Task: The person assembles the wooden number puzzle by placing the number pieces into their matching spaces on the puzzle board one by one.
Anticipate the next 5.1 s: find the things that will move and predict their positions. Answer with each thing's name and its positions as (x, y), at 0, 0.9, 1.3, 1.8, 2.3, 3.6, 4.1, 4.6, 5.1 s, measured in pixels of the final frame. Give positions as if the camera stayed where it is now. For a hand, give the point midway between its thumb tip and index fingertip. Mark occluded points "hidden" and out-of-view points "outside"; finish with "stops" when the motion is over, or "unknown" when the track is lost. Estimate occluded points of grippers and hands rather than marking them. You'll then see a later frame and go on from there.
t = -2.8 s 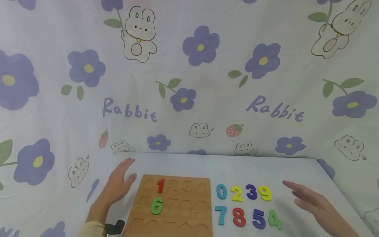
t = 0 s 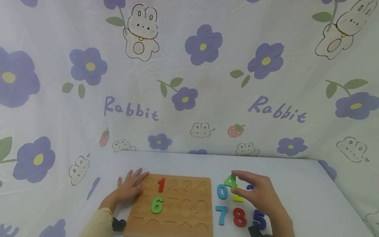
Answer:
green wooden number 4: (231, 182) (206, 183) (203, 187) stops
purple wooden number 5: (259, 220) (259, 220) (259, 220) (259, 220) (259, 220) (259, 220) (259, 220) (259, 221) (253, 212)
right hand: (231, 174) (207, 176) (204, 180) (202, 181) (212, 179) (260, 204) (254, 210) (253, 211) (249, 202)

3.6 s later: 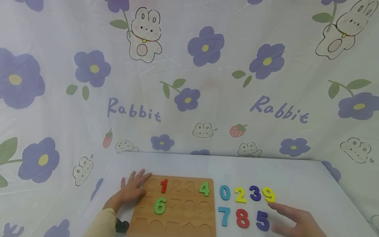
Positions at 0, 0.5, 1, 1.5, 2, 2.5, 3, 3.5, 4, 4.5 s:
purple wooden number 5: (263, 221) (263, 221) (263, 221) (257, 212) (210, 194) (173, 192) (152, 200) (147, 204) stops
right hand: (263, 205) (258, 210) (256, 212) (252, 203) (210, 184) (176, 184) (156, 191) (151, 196) stops

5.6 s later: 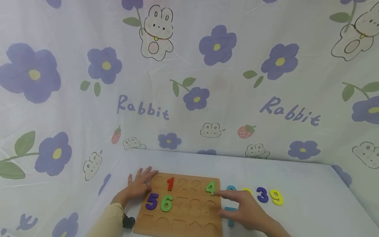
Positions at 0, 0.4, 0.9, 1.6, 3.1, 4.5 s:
red wooden number 8: (249, 219) (249, 219) (249, 219) (249, 220) (211, 201) (195, 207)
right hand: (215, 195) (236, 202) (246, 206) (245, 211) (212, 192) (197, 198)

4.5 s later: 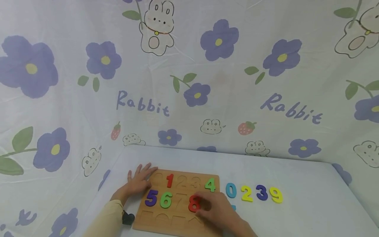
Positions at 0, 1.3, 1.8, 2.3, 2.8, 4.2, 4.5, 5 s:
light blue wooden number 7: (233, 207) (233, 207) (233, 207) (230, 212) (232, 209) (184, 197) (181, 200) (181, 200)
right hand: (197, 195) (235, 205) (231, 204) (227, 204) (229, 200) (185, 190) (182, 193) (182, 192)

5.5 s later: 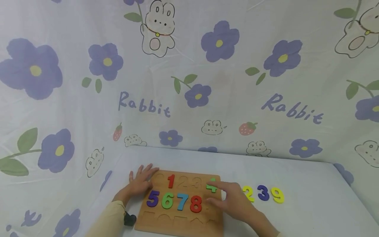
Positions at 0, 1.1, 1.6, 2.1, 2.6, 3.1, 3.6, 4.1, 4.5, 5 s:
yellow wooden number 9: (278, 195) (278, 195) (278, 195) (278, 195) (272, 196) (255, 198) (234, 198) (219, 201) (212, 204) (212, 205)
right hand: (207, 185) (273, 185) (272, 187) (270, 187) (266, 187) (250, 190) (231, 190) (216, 193) (210, 196) (209, 197)

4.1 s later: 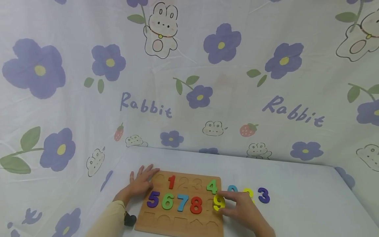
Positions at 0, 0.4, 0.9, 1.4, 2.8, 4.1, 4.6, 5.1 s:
yellow wooden number 9: (219, 202) (212, 206) stops
purple wooden number 3: (264, 195) (264, 195) (264, 195) (264, 195) (264, 195) (264, 194) (262, 189) (249, 184)
right hand: (217, 195) (211, 198) (210, 198) (216, 193) (264, 182) (258, 188) (257, 182) (245, 179)

